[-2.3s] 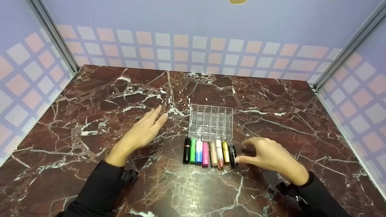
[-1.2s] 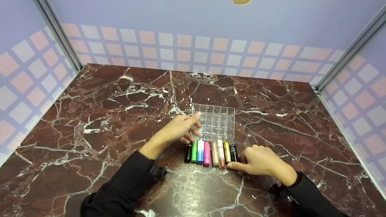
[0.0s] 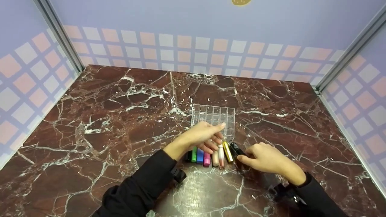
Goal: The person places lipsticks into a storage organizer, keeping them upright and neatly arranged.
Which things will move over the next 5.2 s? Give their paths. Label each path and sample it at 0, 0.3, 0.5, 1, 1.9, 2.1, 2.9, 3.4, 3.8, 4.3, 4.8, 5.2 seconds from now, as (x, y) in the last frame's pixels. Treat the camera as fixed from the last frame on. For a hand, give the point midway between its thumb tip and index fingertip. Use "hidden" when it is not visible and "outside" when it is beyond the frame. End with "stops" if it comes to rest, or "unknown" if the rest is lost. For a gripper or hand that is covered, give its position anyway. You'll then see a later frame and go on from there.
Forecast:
black lipstick with clear top: (238, 152) (239, 147) (238, 141) (232, 130) (229, 125) (229, 124) (231, 117) (233, 113) (234, 113) (233, 113) (233, 114) (232, 116)
left hand: (222, 130) (223, 133) (225, 130) (226, 121) (226, 115) (226, 114) (228, 107) (231, 103) (234, 103) (233, 104) (232, 105) (232, 107)
right hand: (243, 158) (244, 154) (241, 150) (233, 141) (227, 129) (227, 129) (228, 124) (230, 119) (233, 117) (233, 116) (233, 118) (232, 120)

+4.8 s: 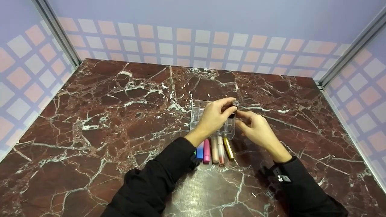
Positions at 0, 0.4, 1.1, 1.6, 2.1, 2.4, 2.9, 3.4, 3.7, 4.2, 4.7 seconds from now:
left hand: (233, 101) (233, 104) (232, 106) (231, 107) (230, 107) (227, 109) (226, 119) (229, 127) (228, 131) stops
right hand: (234, 114) (233, 116) (232, 117) (232, 117) (233, 117) (234, 118) (231, 144) (230, 154) (230, 156) (231, 157) (234, 155)

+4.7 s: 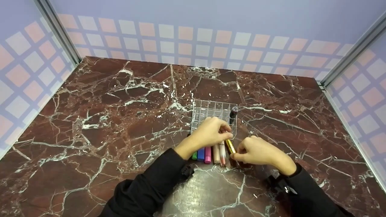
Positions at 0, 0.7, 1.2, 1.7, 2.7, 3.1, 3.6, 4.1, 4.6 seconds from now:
slim gold lipstick: (230, 146) (232, 137) (233, 127) (233, 126) (230, 125) (229, 121) (228, 111) stops
left hand: (230, 132) (229, 118) (226, 108) (230, 114) (228, 114) (227, 109) (227, 98) (228, 97) (229, 100)
right hand: (235, 156) (236, 150) (235, 139) (232, 136) (229, 130) (228, 125) (228, 120) (228, 124) (226, 130)

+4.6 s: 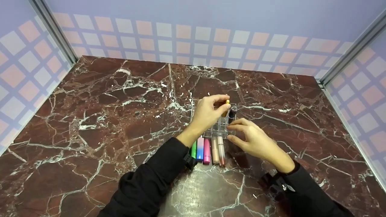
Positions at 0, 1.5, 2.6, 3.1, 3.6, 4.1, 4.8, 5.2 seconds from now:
left hand: (227, 99) (226, 106) (223, 107) (221, 114) (221, 123) (223, 135) (225, 139) (224, 139)
right hand: (225, 130) (224, 135) (224, 135) (225, 135) (222, 147) (223, 160) (226, 163) (228, 161)

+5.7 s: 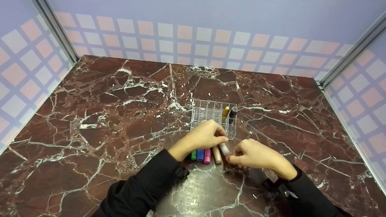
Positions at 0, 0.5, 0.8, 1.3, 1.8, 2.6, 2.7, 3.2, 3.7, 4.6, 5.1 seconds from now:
white-to-red lip gloss tube: (225, 149) (228, 145) (231, 138) (231, 130) (229, 130) (221, 118) (220, 117) (219, 114) (218, 111) (220, 110) (221, 109)
left hand: (225, 137) (226, 134) (227, 126) (227, 115) (227, 117) (219, 107) (219, 105) (217, 102) (217, 100) (220, 101) (222, 101)
right hand: (231, 160) (234, 155) (234, 151) (230, 147) (227, 147) (217, 133) (217, 131) (218, 125) (218, 123) (218, 120) (219, 118)

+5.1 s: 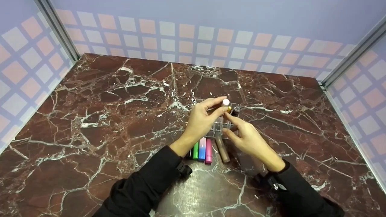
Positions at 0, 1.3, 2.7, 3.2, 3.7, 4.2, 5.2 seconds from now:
left hand: (225, 101) (223, 102) (220, 104) (218, 103) (217, 104) (216, 104) (194, 108)
right hand: (222, 118) (220, 119) (219, 120) (219, 122) (218, 124) (218, 124) (206, 145)

